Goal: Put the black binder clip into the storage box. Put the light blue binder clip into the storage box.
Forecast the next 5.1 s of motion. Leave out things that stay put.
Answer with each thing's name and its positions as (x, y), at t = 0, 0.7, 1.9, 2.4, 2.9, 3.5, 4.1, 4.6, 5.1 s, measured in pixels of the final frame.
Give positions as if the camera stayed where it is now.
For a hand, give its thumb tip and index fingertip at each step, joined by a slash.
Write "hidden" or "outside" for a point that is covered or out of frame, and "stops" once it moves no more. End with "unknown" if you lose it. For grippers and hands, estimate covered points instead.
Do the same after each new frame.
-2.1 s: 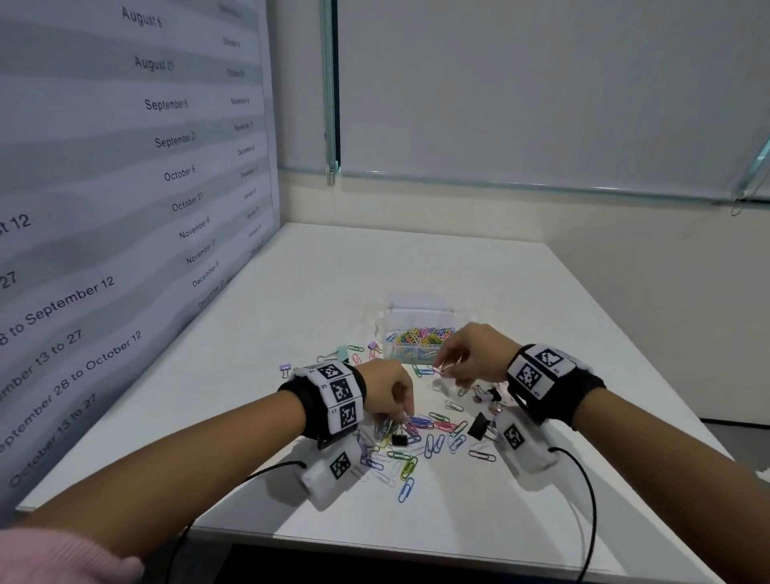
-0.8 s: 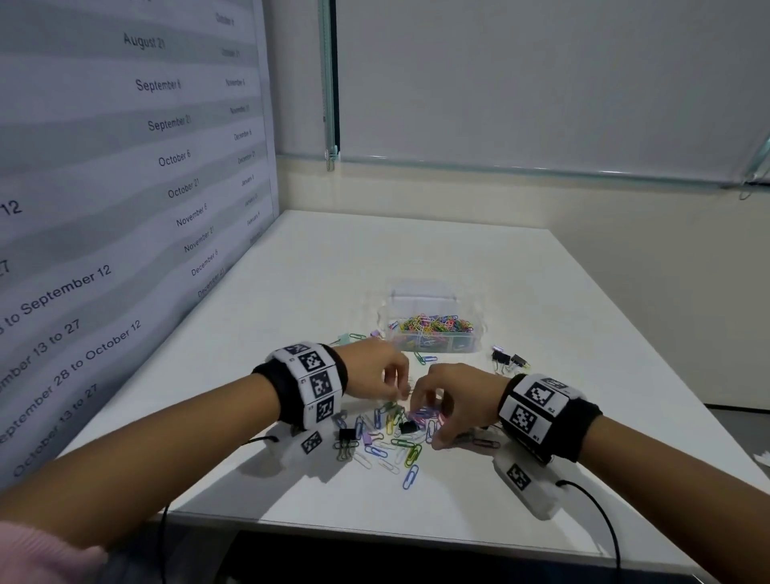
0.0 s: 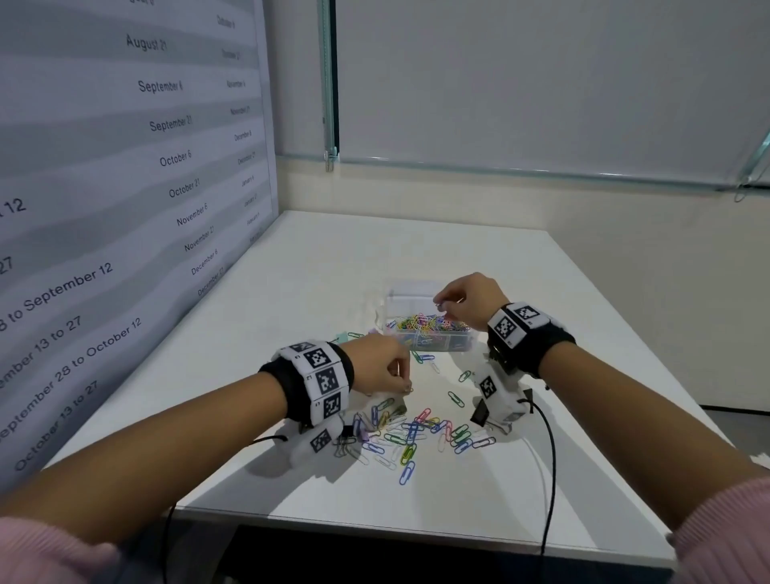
black binder clip: (377, 390) (356, 365) hidden (320, 351) stops
bunch of colored paper clips: hidden hidden hidden hidden hidden (398, 413) (405, 404) (422, 314) hidden
bunch of colored paper clips: hidden hidden hidden hidden hidden (419, 419) (432, 407) (453, 314) hidden
left hand: (415, 382)/(405, 380) (328, 345)/(329, 345) (348, 341)/(352, 330) (369, 397)/(377, 382) (351, 352)/(354, 345) (406, 450)/(404, 380) (400, 407)/(412, 400) (415, 315)/(424, 308) (406, 301)/(418, 292)
right hand: (446, 303)/(436, 304) (386, 365)/(380, 359) (399, 390)/(391, 397) (397, 366)/(387, 358) (404, 362)/(401, 374) (423, 438)/(403, 377) (438, 402)/(429, 399) (458, 305)/(445, 303) (438, 347)/(426, 349)

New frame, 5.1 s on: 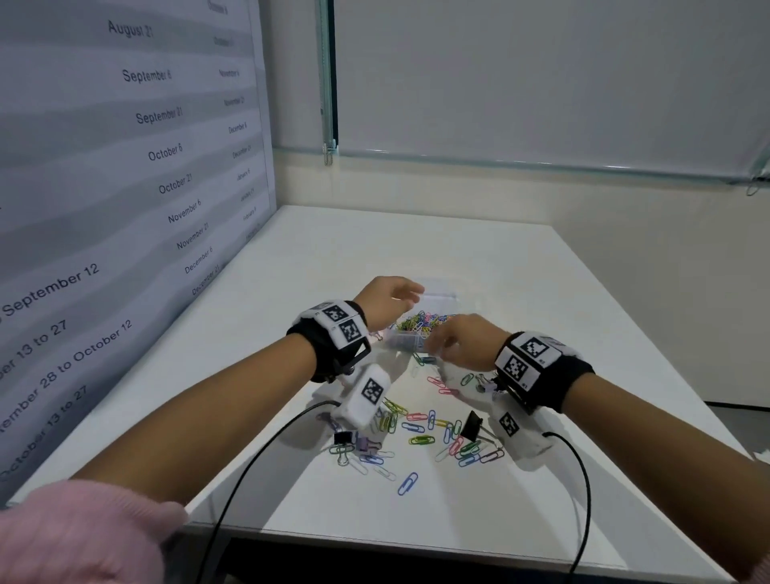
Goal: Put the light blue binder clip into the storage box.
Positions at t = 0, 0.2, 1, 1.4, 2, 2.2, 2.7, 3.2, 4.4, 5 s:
large black binder clip: (470, 426) (470, 426) (470, 426) (470, 426) (470, 426) (470, 426) (470, 426) (483, 428) hidden (494, 411)
small black binder clip: (343, 438) (343, 438) (343, 438) (343, 438) (343, 438) (343, 438) (343, 438) hidden hidden (324, 390)
bunch of colored paper clips: hidden hidden (401, 421) (403, 390) (415, 315) hidden hidden hidden hidden hidden
bunch of colored paper clips: hidden hidden (423, 426) (429, 390) (444, 309) hidden hidden hidden hidden hidden
bunch of colored paper clips: hidden hidden hidden hidden hidden hidden hidden (444, 430) (438, 427) (435, 366)
left hand: (406, 302)/(419, 292) (397, 357)/(405, 353) (408, 441)/(409, 405) (400, 393)/(406, 390) (414, 301)/(419, 302) (414, 303)/(423, 296) (370, 421)/(375, 407) (377, 446)/(376, 435) (354, 429)/(349, 421) (347, 412)/(346, 373)
right hand: (440, 350)/(427, 351) (427, 385)/(425, 388) (422, 441)/(416, 422) (441, 380)/(430, 388) (454, 306)/(447, 306) (456, 303)/(445, 300) (455, 421)/(446, 408) (490, 431)/(477, 421) (445, 438)/(430, 418) (437, 362)/(430, 367)

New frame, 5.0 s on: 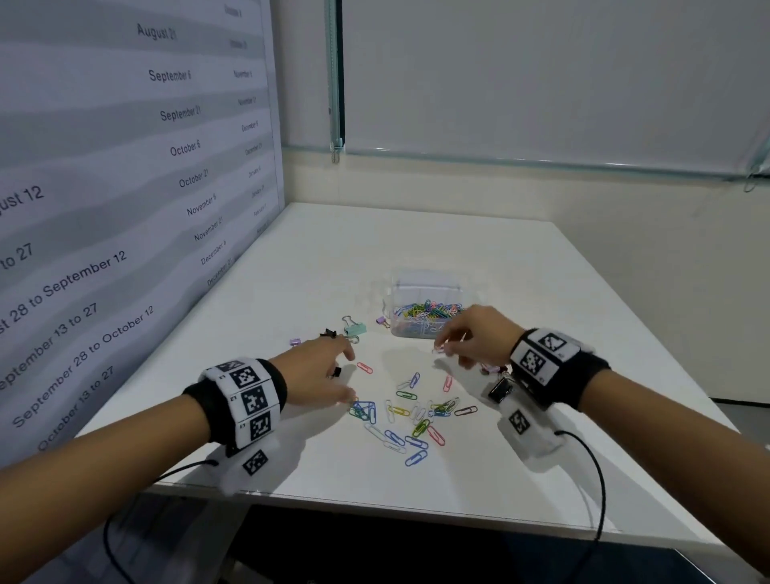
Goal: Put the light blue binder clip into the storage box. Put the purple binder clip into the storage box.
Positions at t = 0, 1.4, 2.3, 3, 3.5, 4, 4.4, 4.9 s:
bunch of colored paper clips: hidden hidden (421, 445) (421, 445) (421, 445) (418, 434) (419, 427) (449, 371)
left hand: (358, 391)/(357, 356) (402, 411)/(411, 414) (423, 286)/(426, 284) (422, 357)/(438, 351) (397, 387)/(418, 389) (386, 436)/(400, 399) (407, 436)/(418, 398) (404, 416)/(405, 414)
right hand: (443, 346)/(437, 351) (455, 415)/(447, 413) (472, 294)/(449, 296) (463, 384)/(444, 393) (456, 412)/(435, 376) (419, 451)/(405, 397) (428, 433)/(421, 418) (451, 368)/(444, 366)

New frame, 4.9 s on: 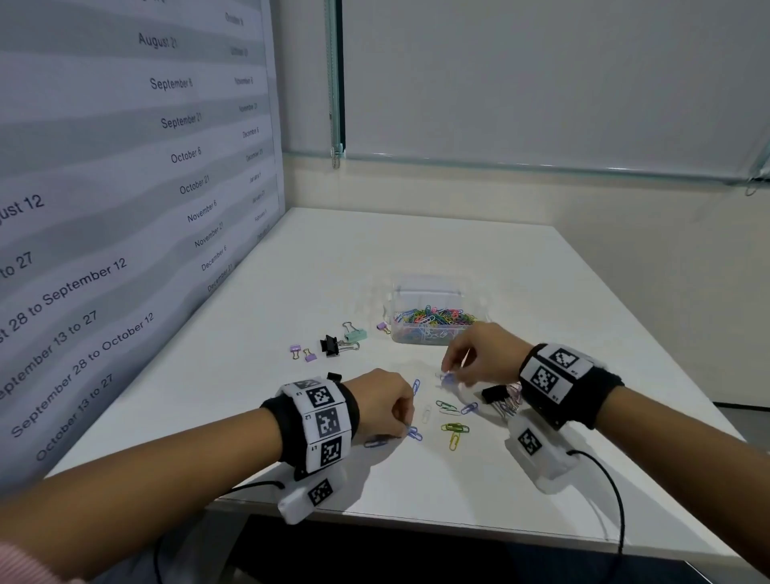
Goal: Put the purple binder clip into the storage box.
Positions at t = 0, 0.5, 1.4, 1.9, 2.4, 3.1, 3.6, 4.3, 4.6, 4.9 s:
left hand: (405, 424)/(406, 422) (407, 399)/(411, 395) (411, 323)/(433, 324) (411, 454)/(426, 415) (404, 427)/(412, 423) (419, 310)/(423, 307) (417, 321)/(418, 319) (386, 471)/(401, 425) (387, 459)/(392, 431) (400, 440)/(398, 433)
right hand: (452, 375)/(445, 373) (464, 306)/(452, 303) (444, 395)/(434, 383) (451, 451)/(435, 422) (458, 432)/(445, 429) (454, 310)/(444, 309) (463, 325)/(458, 325) (429, 423)/(426, 419) (429, 454)/(412, 434) (431, 448)/(425, 441)

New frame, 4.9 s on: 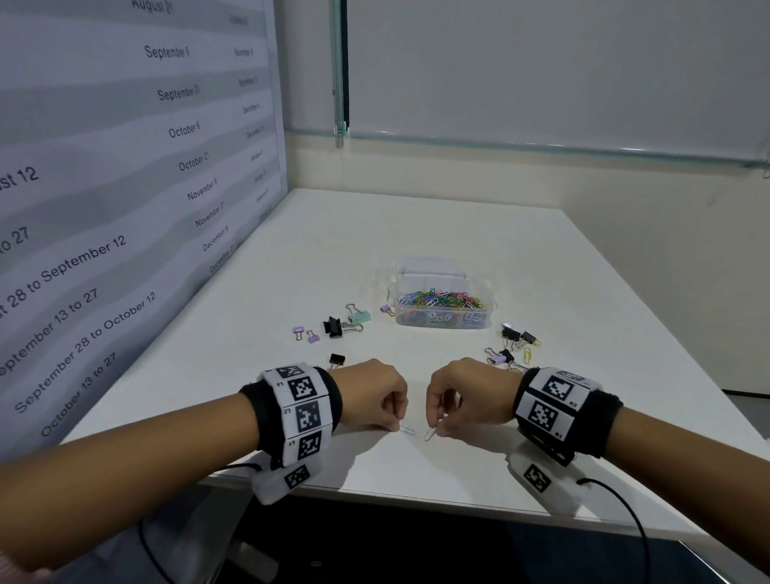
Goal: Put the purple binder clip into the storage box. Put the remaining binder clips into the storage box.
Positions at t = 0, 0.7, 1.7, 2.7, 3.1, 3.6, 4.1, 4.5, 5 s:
large black binder clip: (499, 380) (499, 380) (499, 380) (460, 380) stops
left hand: (403, 421)/(401, 414) (412, 421)/(420, 411) (404, 420)/(410, 428) (408, 417)/(415, 415) (412, 427)/(413, 424) (412, 426)/(410, 427) (412, 423)/(416, 424) (417, 348)/(421, 352) (423, 284)/(432, 277)
right hand: (434, 429)/(429, 422) (461, 413)/(449, 410) (467, 281)/(462, 281) (470, 372)/(461, 364) (512, 397)/(506, 383) (519, 380)/(516, 377) (525, 385)/(516, 383) (523, 381)/(523, 381) (492, 287)/(482, 287)

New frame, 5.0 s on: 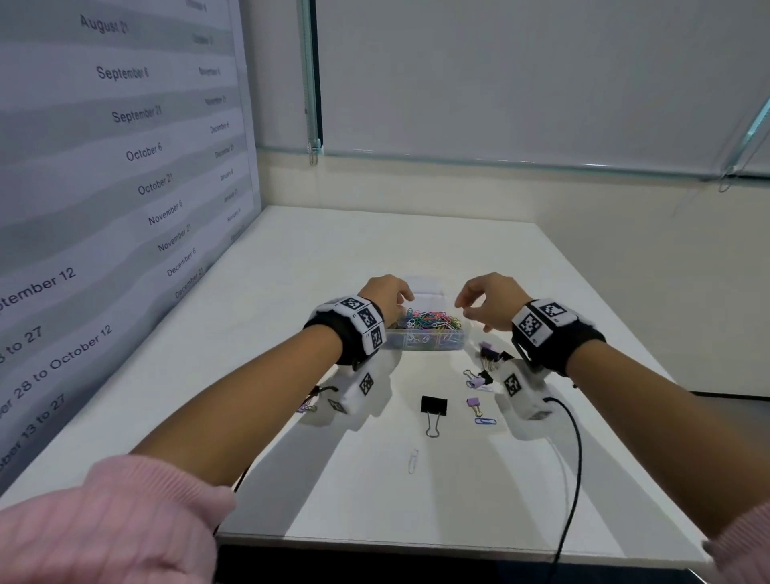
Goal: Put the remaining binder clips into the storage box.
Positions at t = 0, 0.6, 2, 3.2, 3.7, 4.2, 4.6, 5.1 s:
large black binder clip: (433, 406) (433, 406) (433, 406) (433, 406) (433, 406) (433, 406) (416, 419) hidden
small black binder clip: (488, 353) (490, 354) (432, 369) (432, 369) (432, 369) (432, 369) (432, 369) hidden
small black binder clip: hidden (505, 357) (447, 358) stops
left hand: (399, 306)/(408, 299) (443, 392)/(447, 391) (411, 446)/(430, 432) (416, 445)/(418, 439) (408, 306)/(417, 305) (436, 363)/(446, 356) (424, 436)/(423, 418) (491, 416)/(482, 417)
right hand: (468, 308)/(459, 308) (517, 363)/(518, 364) (484, 399)/(477, 382) (467, 315)/(459, 314) (473, 331)/(466, 335) (467, 372)/(472, 376) (490, 395)/(486, 383) (502, 402)/(494, 385)

